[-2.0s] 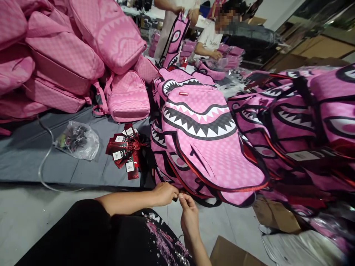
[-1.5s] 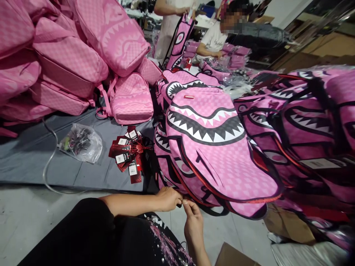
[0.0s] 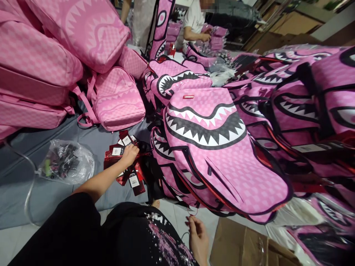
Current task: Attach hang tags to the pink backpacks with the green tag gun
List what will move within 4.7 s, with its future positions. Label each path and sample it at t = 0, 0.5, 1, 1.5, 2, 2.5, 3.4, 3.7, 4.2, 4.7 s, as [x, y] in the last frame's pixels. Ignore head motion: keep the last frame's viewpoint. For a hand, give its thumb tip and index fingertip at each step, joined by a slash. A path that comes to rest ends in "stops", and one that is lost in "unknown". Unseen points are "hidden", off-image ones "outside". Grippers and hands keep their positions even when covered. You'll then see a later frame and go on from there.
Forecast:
single dark red hang tag: hidden hidden hidden [144, 203] [173, 216] [204, 229] [232, 250] [225, 246] hidden hidden
left hand: [141, 155]/[140, 153] [138, 160]/[136, 160] [117, 155]/[118, 159] [169, 182]/[172, 181] [188, 190]/[189, 188] [219, 216]/[224, 209] [245, 246]/[256, 247] [235, 234]/[242, 235] [230, 228]/[231, 234] [233, 230]/[232, 238]
right hand: [189, 215]/[189, 217] [137, 168]/[138, 157] [141, 163]/[138, 156] [212, 202]/[220, 206] [232, 216]/[227, 208] [238, 221]/[226, 215] [260, 241]/[243, 233] [258, 237]/[241, 230] [246, 228]/[240, 230] [244, 225]/[236, 227]

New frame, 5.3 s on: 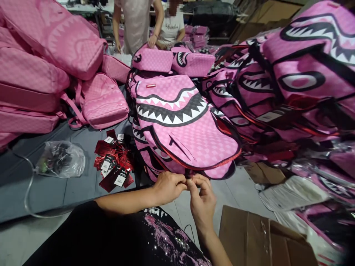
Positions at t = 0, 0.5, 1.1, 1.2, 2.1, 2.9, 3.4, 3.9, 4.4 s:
left hand: [186, 184]/[185, 190] [185, 183]/[187, 186] [185, 186]/[186, 191] [186, 187]/[187, 192] [185, 187]/[184, 190] [181, 186]/[178, 181] [183, 188]/[177, 181] [188, 188]/[188, 188] [181, 184]/[184, 186]
right hand: [191, 180]/[190, 183] [189, 180]/[189, 182] [189, 180]/[189, 182] [189, 182]/[189, 184] [190, 184]/[193, 189] [186, 183]/[192, 188] [189, 183]/[195, 189] [199, 187]/[199, 191] [190, 183]/[189, 184]

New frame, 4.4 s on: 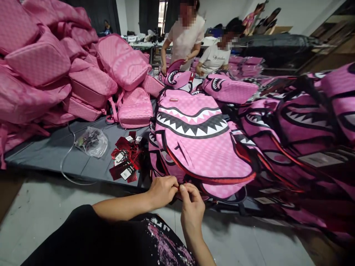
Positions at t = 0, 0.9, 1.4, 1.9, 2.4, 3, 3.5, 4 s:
bunch of red and black hang tags: [126, 157] [126, 157] [126, 157] [124, 153] [125, 149] [184, 223] hidden hidden
left hand: [175, 187]/[177, 191] [173, 181]/[173, 182] [138, 154]/[139, 148] [133, 146]/[135, 148] [132, 150]/[134, 155] [202, 253]/[199, 260] unknown
right hand: [183, 187]/[182, 190] [173, 178]/[177, 183] [172, 189]/[183, 191] [149, 176]/[148, 170] [133, 149]/[133, 146] outside/[210, 260] unknown

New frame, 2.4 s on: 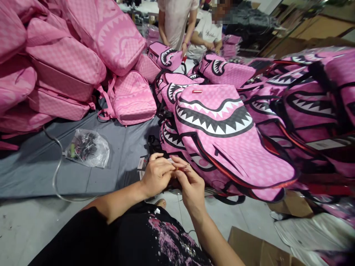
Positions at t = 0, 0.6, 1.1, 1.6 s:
bunch of red and black hang tags: [158, 168] [265, 251] outside outside
left hand: [171, 169]/[175, 175] outside unknown
right hand: [175, 169]/[172, 164] outside unknown

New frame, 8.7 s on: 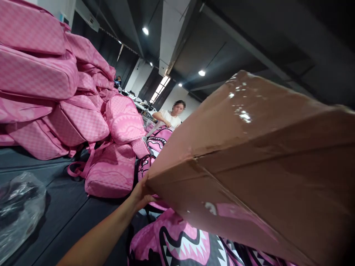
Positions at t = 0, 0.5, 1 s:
open brown cardboard box: [255, 170] [151, 152] [150, 171]
left hand: [147, 174]/[157, 175] [111, 167]/[114, 167] [97, 176]/[104, 181]

